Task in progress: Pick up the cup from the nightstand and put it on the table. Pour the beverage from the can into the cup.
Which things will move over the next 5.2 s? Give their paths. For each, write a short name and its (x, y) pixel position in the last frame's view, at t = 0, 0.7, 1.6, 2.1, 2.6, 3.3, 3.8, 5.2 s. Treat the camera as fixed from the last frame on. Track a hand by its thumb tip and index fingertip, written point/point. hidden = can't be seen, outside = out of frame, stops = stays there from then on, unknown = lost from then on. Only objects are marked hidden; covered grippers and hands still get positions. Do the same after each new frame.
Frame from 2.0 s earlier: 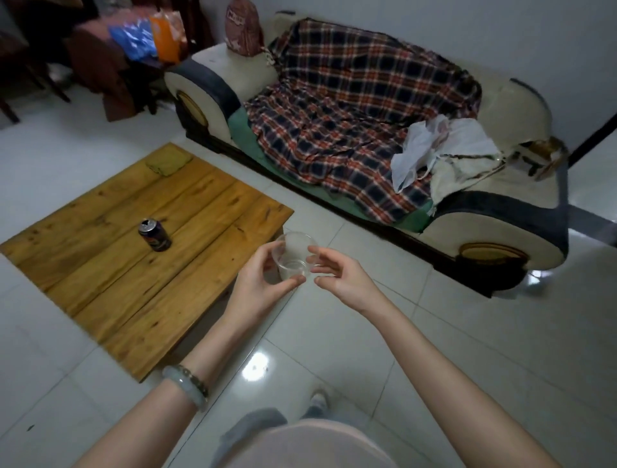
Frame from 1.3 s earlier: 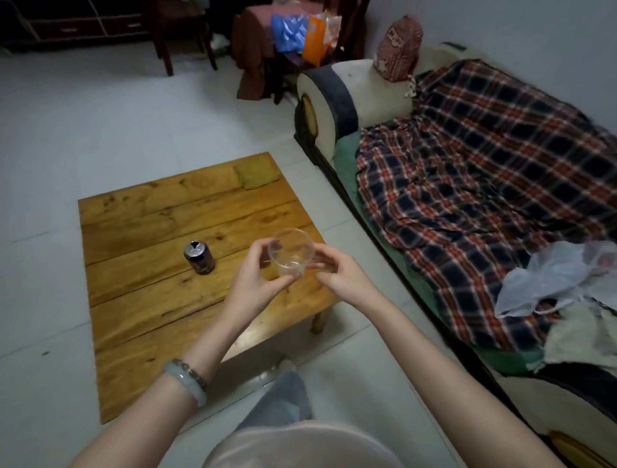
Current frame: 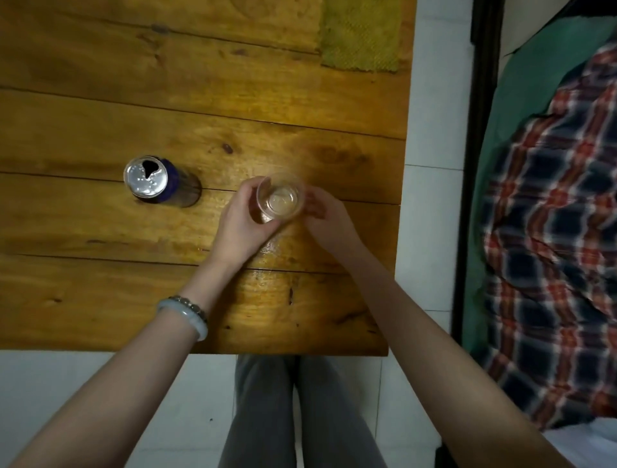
blue soda can: (164, 182) (164, 182) (164, 182) (167, 181) (159, 182) (155, 173) (261, 163) (337, 211)
left hand: (292, 219)/(271, 181) (287, 230)/(262, 187) (110, 244)/(43, 201) (175, 224)/(141, 172) (182, 239)/(128, 188) (178, 246)/(124, 193) (253, 246)/(210, 173) (336, 258)/(320, 222)
right hand: (304, 221)/(295, 195) (322, 232)/(307, 201) (207, 202)/(188, 154) (181, 218)/(182, 175) (138, 210)/(165, 162) (128, 202)/(143, 152) (228, 213)/(243, 128) (318, 239)/(324, 196)

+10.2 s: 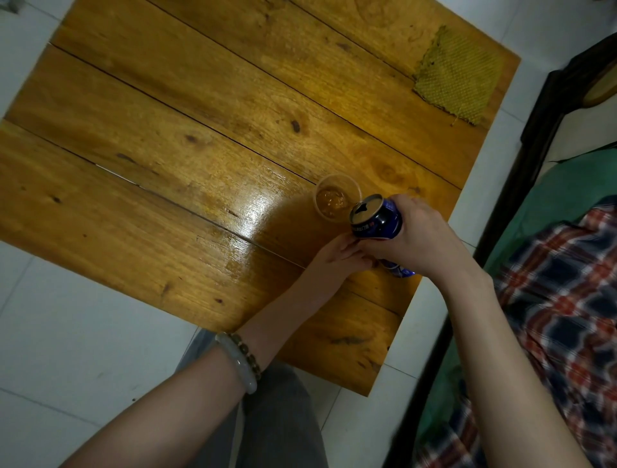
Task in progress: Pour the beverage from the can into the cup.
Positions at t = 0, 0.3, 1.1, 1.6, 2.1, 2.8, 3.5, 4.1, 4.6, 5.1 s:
blue soda can: (383, 232) (383, 231) (384, 230) (388, 232) (390, 230) (393, 227) (398, 224) (406, 222) (415, 220) (417, 218)
left hand: (369, 265)/(374, 236) (371, 268)/(373, 240) (369, 268)/(370, 244) (372, 266)/(376, 242) (372, 268)/(373, 245) (379, 262)/(378, 250) (386, 267)/(382, 257) (399, 258)/(399, 236) (408, 264)/(398, 249) (403, 263)/(395, 255)
right hand: (359, 244)/(378, 214) (359, 243)/(379, 215) (360, 243)/(380, 215) (363, 243)/(384, 213) (364, 242)/(384, 212) (366, 240)/(388, 204) (367, 242)/(389, 203) (371, 240)/(398, 200) (381, 238)/(406, 196) (382, 237)/(406, 195)

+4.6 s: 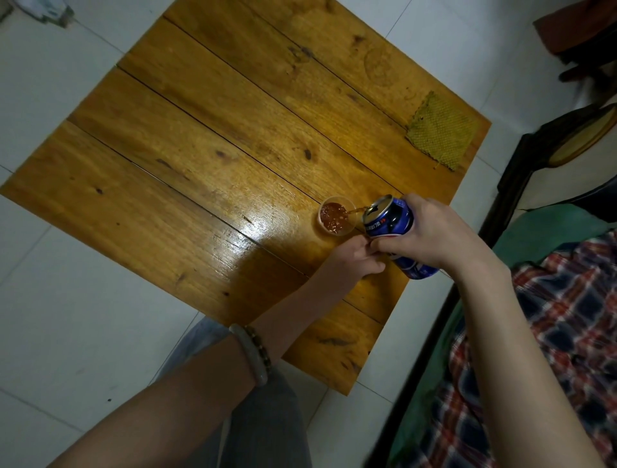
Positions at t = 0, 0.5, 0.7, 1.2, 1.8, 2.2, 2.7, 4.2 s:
left hand: (390, 268)/(384, 255) (387, 268)/(381, 260) (389, 268)/(382, 258) (386, 259)/(388, 242) (385, 268)/(386, 259) (385, 268)/(384, 257) (379, 269)/(380, 258) (381, 265)/(385, 255)

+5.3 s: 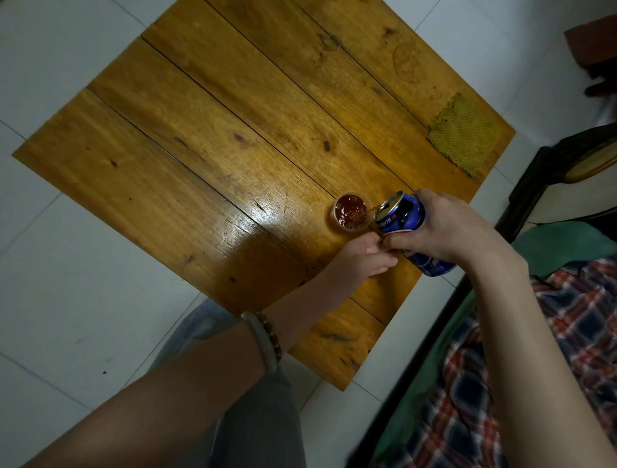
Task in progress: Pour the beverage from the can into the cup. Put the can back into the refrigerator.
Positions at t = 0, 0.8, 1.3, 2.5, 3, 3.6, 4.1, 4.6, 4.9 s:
blue soda can: (413, 231) (412, 232) (415, 233) (423, 239) (417, 230) (333, 172) (292, 174) stops
left hand: (398, 261)/(408, 244) (398, 262)/(406, 245) (400, 264)/(409, 245) (408, 270)/(417, 249) (400, 265)/(407, 244) (315, 203)/(322, 171) (257, 196)/(275, 166) (285, 205)/(282, 163) (294, 191)/(285, 160)
right hand: (383, 239)/(407, 214) (381, 240)/(408, 214) (382, 243)/(408, 216) (392, 249)/(415, 221) (388, 240)/(410, 210) (303, 189)/(343, 145) (265, 180)/(295, 161) (267, 185)/(302, 164) (274, 190)/(300, 161)

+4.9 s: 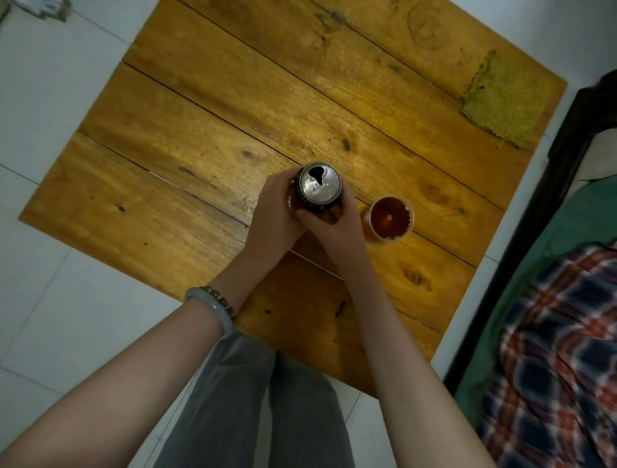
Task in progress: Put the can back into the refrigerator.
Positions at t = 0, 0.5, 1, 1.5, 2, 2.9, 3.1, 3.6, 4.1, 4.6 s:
blue soda can: (317, 189) (274, 181) hidden hidden hidden hidden hidden hidden hidden hidden
left hand: (320, 208)/(305, 174) (303, 229)/(259, 148) unknown
right hand: (298, 212)/(322, 173) (327, 239)/(312, 162) unknown

